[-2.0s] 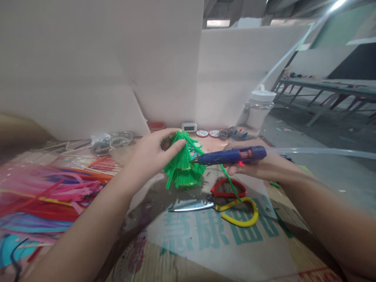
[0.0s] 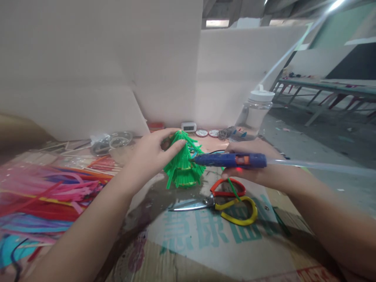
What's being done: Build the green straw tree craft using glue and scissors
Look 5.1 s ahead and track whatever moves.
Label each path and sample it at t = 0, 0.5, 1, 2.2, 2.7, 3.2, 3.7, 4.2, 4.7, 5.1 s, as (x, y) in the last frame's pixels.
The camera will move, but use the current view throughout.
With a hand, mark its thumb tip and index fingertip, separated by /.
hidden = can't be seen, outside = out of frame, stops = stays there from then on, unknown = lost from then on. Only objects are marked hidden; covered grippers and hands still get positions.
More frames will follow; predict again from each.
right hand: (219, 175)/(228, 166) (219, 181)/(229, 169) (220, 177)/(228, 170) (218, 167)/(227, 161) (219, 172)/(226, 164) (221, 177)/(225, 167) (218, 170)/(227, 161) (218, 170)/(225, 161) (220, 174)/(228, 166) (219, 177)/(228, 170)

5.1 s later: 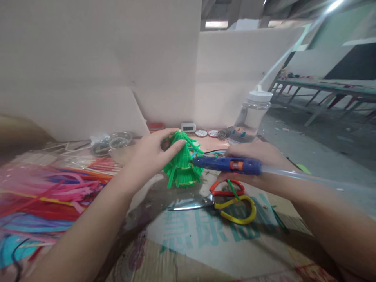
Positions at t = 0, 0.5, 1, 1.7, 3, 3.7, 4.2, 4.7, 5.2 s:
blue hot glue gun: (229, 164) (235, 153) (222, 128) (205, 137) (220, 163) stops
left hand: (184, 142)/(183, 133) (185, 141)/(182, 133) (134, 117)/(150, 111) (171, 137)/(172, 129) (218, 146)/(212, 144) (189, 137)/(189, 130) (187, 140)/(184, 135) (189, 144)/(186, 137) (191, 146)/(187, 140)
right hand: (218, 176)/(227, 169) (224, 169)/(218, 154) (217, 136)/(218, 138) (206, 144)/(208, 140) (211, 171)/(213, 176) (195, 179)/(198, 185) stops

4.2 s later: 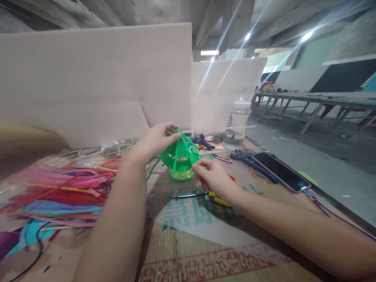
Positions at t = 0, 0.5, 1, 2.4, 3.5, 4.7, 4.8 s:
left hand: (183, 135)/(182, 133) (185, 137)/(183, 134) (186, 138)/(184, 136) (189, 139)/(188, 137) (189, 142)/(186, 137) (192, 144)/(189, 139) (192, 142)/(189, 138)

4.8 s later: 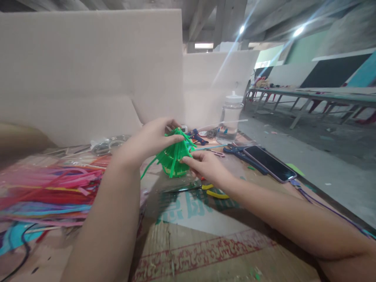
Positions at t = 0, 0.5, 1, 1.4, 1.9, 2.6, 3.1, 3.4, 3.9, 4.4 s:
right hand: (182, 159)/(191, 170) (194, 145)/(198, 145) (200, 144)/(193, 142) (209, 147)/(201, 143) (193, 149)/(191, 148) (210, 124)/(214, 138) (202, 140)/(202, 145) (196, 147)/(198, 147) (194, 160)/(201, 167) (201, 144)/(201, 148)

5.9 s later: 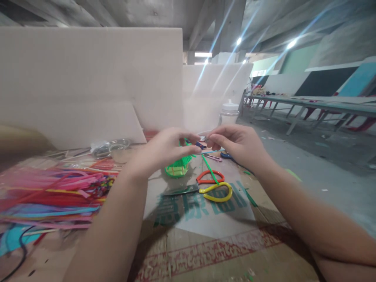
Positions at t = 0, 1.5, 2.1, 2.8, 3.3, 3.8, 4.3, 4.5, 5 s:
green pipe-cleaner tree craft: (178, 161) (179, 156) stops
left hand: (203, 149)/(204, 144) (186, 131)/(185, 129) (182, 128)/(181, 125) (206, 132)/(200, 135) (204, 143)/(203, 147) (164, 143)/(164, 139) (159, 142)/(159, 137) (159, 138)/(158, 134) (180, 132)/(177, 128)
right hand: (210, 137)/(208, 143) (210, 125)/(209, 132) (247, 104)/(240, 117) (213, 133)/(201, 126) (203, 148)/(196, 144) (212, 133)/(218, 144) (211, 139)/(213, 146) (217, 138)/(209, 141) (211, 151)/(219, 157)

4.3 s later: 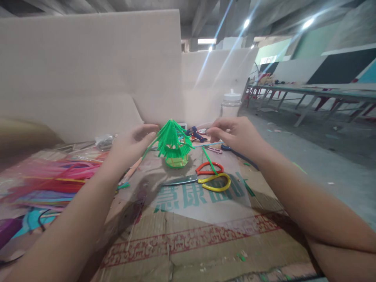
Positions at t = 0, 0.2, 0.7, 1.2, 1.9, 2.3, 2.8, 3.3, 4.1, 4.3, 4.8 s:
left hand: (157, 134)/(158, 130) (156, 130)/(156, 126) (178, 123)/(176, 120) (171, 126)/(172, 119) (173, 129)/(175, 123) (173, 130)/(175, 124) (174, 131)/(176, 125) (165, 126)/(167, 121) (162, 126)/(167, 124) (167, 131)/(171, 127) (167, 129)/(171, 123)
right hand: (208, 130)/(211, 137) (215, 129)/(207, 132) (207, 141)/(216, 148) (205, 131)/(205, 142) (178, 148)/(184, 154) (178, 148)/(182, 157) (176, 152)/(184, 158) (193, 149)/(197, 153) (192, 150)/(187, 145) (192, 149)/(188, 145) (192, 150)/(186, 150)

